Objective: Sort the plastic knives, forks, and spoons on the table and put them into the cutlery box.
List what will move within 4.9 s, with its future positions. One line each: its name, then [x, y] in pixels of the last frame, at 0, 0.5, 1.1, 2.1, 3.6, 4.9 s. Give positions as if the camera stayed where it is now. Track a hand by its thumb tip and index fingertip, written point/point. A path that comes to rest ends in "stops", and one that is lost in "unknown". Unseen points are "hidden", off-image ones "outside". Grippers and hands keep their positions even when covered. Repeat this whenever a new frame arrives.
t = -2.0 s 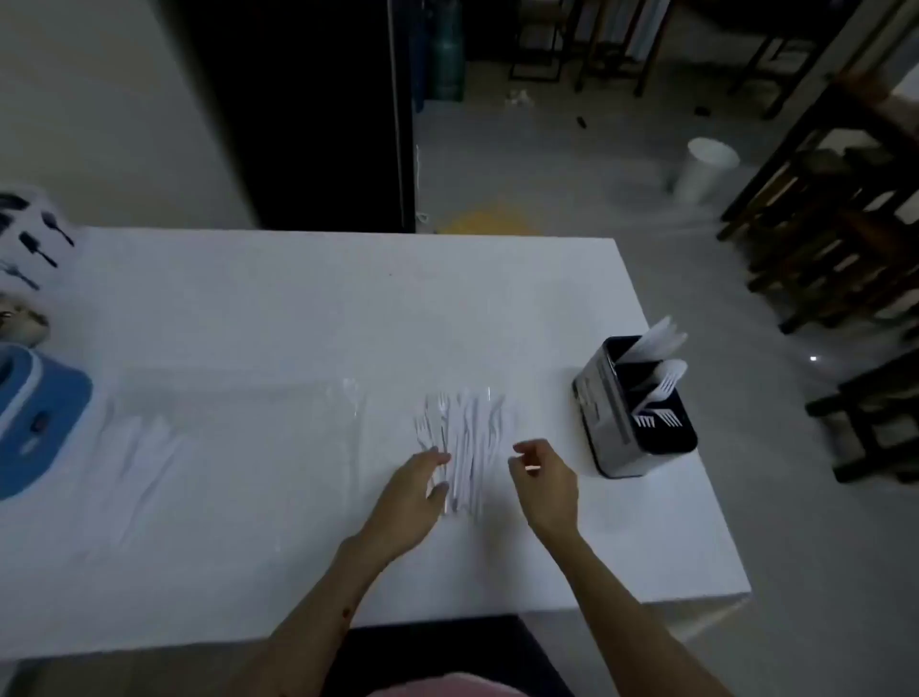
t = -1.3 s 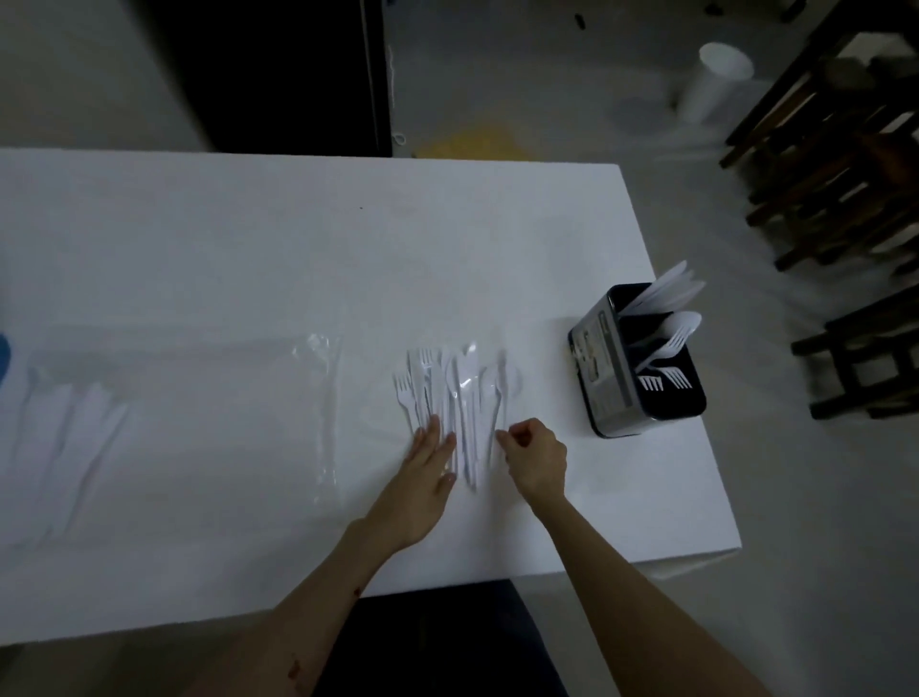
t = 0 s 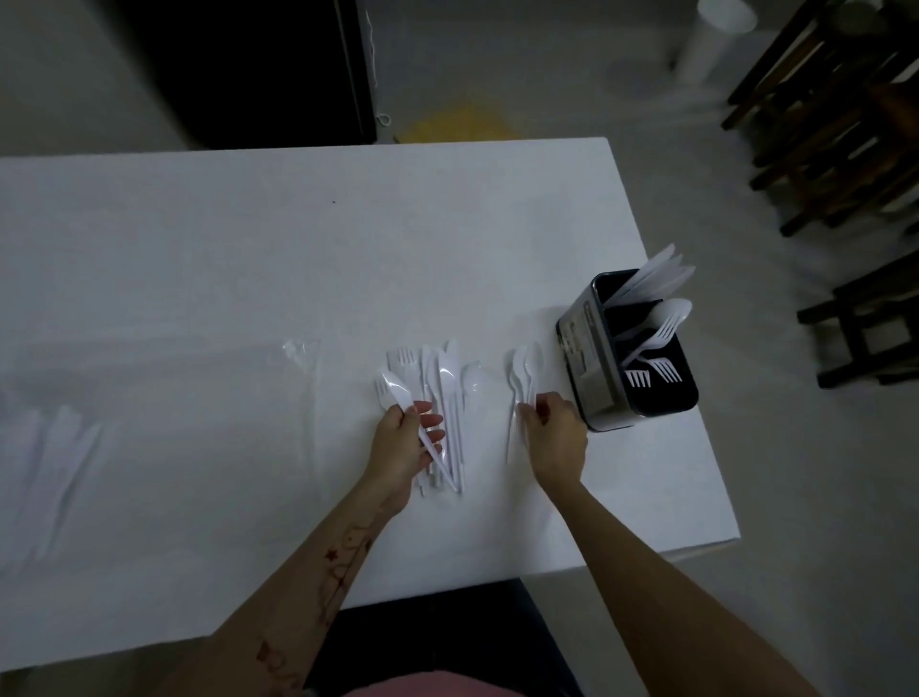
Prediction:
bunch of white plastic knives: [419, 427] [410, 432] [408, 436] [406, 430] [396, 435] [397, 436]
left hand: [413, 408]/[432, 409] [404, 413]/[424, 413] [406, 417]/[422, 414] [403, 408]/[420, 408] [402, 416]/[414, 416] [401, 419]/[409, 416]
right hand: [524, 406]/[533, 415] [456, 404]/[469, 411] [466, 410]/[478, 422] [458, 439]/[477, 442] [468, 443]/[476, 446] [489, 419]/[500, 422]

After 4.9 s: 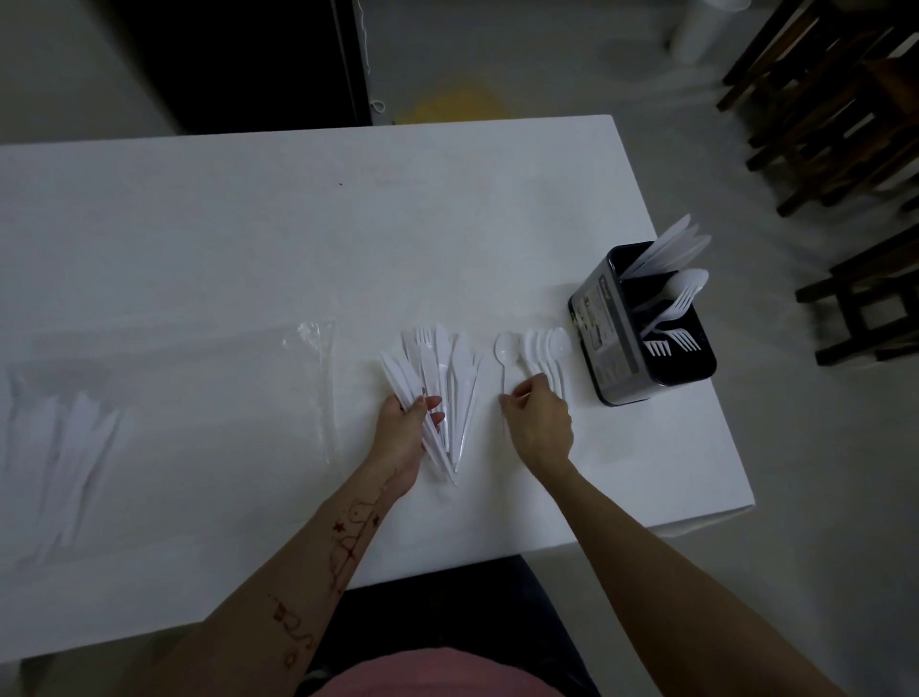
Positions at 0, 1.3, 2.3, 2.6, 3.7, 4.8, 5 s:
left hand: [421, 397]/[428, 394] [420, 397]/[427, 394] [431, 394]/[433, 391] [443, 388]/[440, 385] [430, 395]/[427, 389] [422, 399]/[415, 391] [418, 402]/[415, 392]
right hand: [507, 395]/[518, 398] [479, 402]/[492, 413] [483, 407]/[495, 407] [451, 411]/[466, 418] [480, 406]/[491, 414] [461, 406]/[471, 415] [463, 405]/[470, 411]

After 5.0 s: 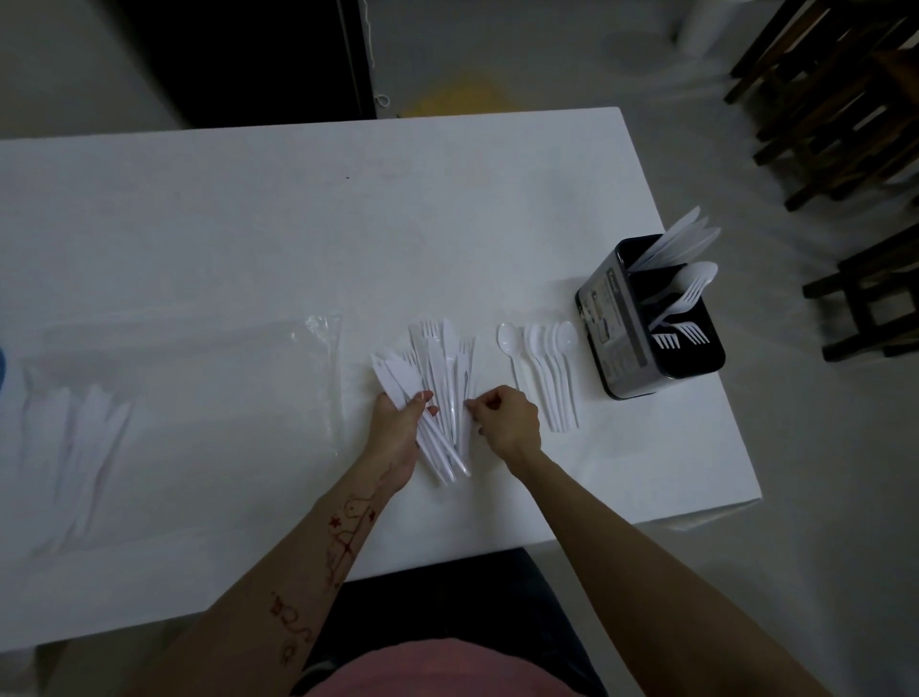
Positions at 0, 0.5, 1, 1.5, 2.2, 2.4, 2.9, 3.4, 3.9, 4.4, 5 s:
white plastic fork: hidden [466, 375] [466, 375] [466, 376] [507, 374] stops
left hand: [426, 395]/[422, 385] [428, 391]/[430, 386] [434, 387]/[430, 378] [426, 393]/[421, 383] [430, 397]/[427, 388] [426, 395]/[426, 388] [432, 390]/[428, 380] [430, 386]/[420, 377] [429, 395]/[420, 385] [437, 394]/[426, 387] [449, 391]/[432, 382]
right hand: [470, 398]/[476, 404] [505, 389]/[506, 396] [465, 394]/[476, 403] [461, 390]/[478, 395] [506, 384]/[520, 377] [460, 395]/[475, 400] [479, 390]/[480, 395] [467, 396]/[468, 403] [471, 400]/[486, 398] [476, 410]/[473, 415] [462, 382]/[457, 405]

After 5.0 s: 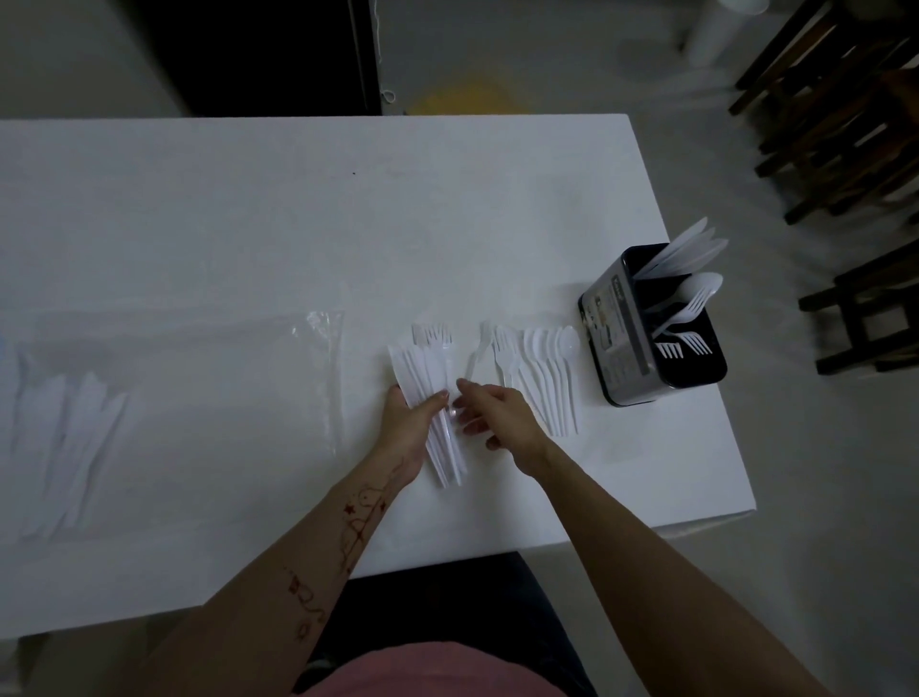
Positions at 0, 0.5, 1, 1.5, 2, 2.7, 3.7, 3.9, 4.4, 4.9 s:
bunch of white plastic knives: [429, 410] [409, 414] [397, 412] [396, 421] [400, 420] [405, 418] [378, 412] [379, 419] [389, 411] [380, 423]
left hand: [450, 393]/[433, 382] [421, 389]/[421, 385] [421, 399]/[414, 386] [415, 403]/[406, 393] [418, 403]/[408, 393] [421, 398]/[411, 386] [384, 386]/[384, 385] [390, 391]/[385, 387] [406, 388]/[406, 380] [397, 397]/[385, 385]
right hand: [463, 384]/[458, 407] [502, 387]/[514, 386] [464, 393]/[465, 407] [445, 403]/[461, 408] [483, 400]/[498, 400] [490, 405]/[497, 409] [423, 402]/[443, 407] [434, 404]/[448, 406] [423, 414]/[426, 420] [449, 414]/[466, 408]

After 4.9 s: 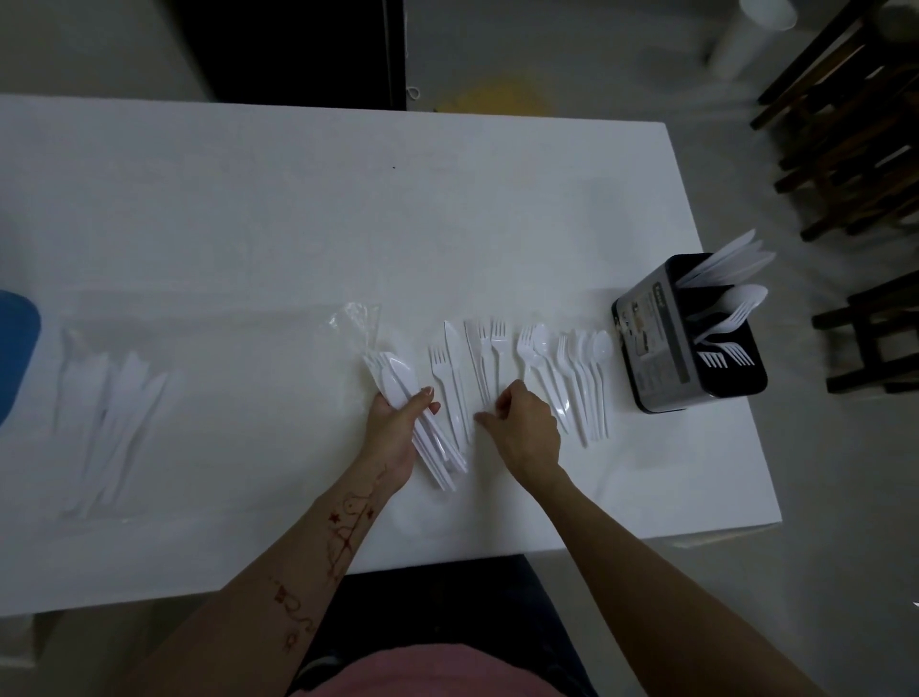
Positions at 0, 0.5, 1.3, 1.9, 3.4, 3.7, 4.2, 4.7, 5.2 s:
bunch of white plastic knives: [416, 417] [426, 406] [416, 412] [418, 416] [640, 197] [700, 197] [721, 217] [715, 256] [713, 258]
left hand: [435, 392]/[423, 379] [447, 388]/[442, 375] [437, 388]/[425, 374] [442, 394]/[435, 380] [670, 186]/[633, 184] [727, 194]/[685, 177] [742, 226]/[708, 195] [716, 277]/[700, 241] [666, 287]/[654, 249]
right hand: [483, 412]/[500, 407] [469, 424]/[471, 417] [479, 413]/[489, 406] [500, 418]/[503, 419] [803, 258]/[783, 256] [803, 244]/[786, 243] [818, 226]/[794, 227] [749, 216]/[714, 208] [744, 209]/[720, 190]

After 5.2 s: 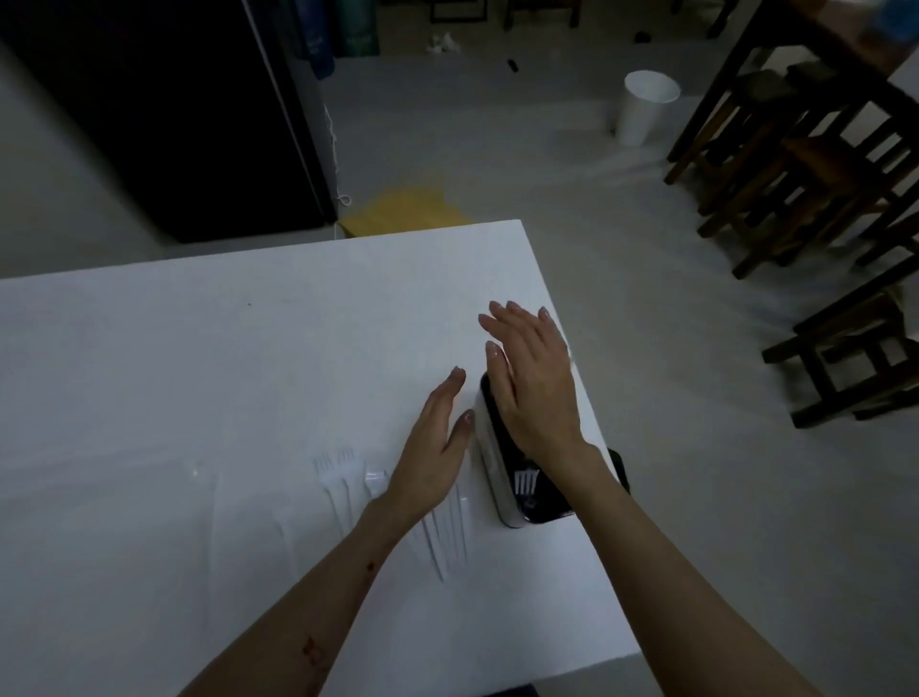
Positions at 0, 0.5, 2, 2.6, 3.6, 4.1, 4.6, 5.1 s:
bunch of white plastic spoons: [451, 529] [451, 529] [443, 487] [382, 512] [360, 522] [368, 525] [365, 524] [360, 516]
left hand: [472, 410]/[462, 369] [299, 538]/[278, 527] [355, 495]/[365, 503] [386, 496]/[391, 496] [358, 508]/[374, 509] [369, 505]/[378, 507] [381, 500]/[388, 506] [361, 492]/[370, 497]
right hand: [499, 339]/[489, 317] [358, 525]/[374, 513] [452, 505]/[461, 497] [415, 513]/[415, 513] [442, 525]/[457, 521] [419, 520]/[434, 515] [390, 537]/[393, 536] [420, 506]/[421, 507]

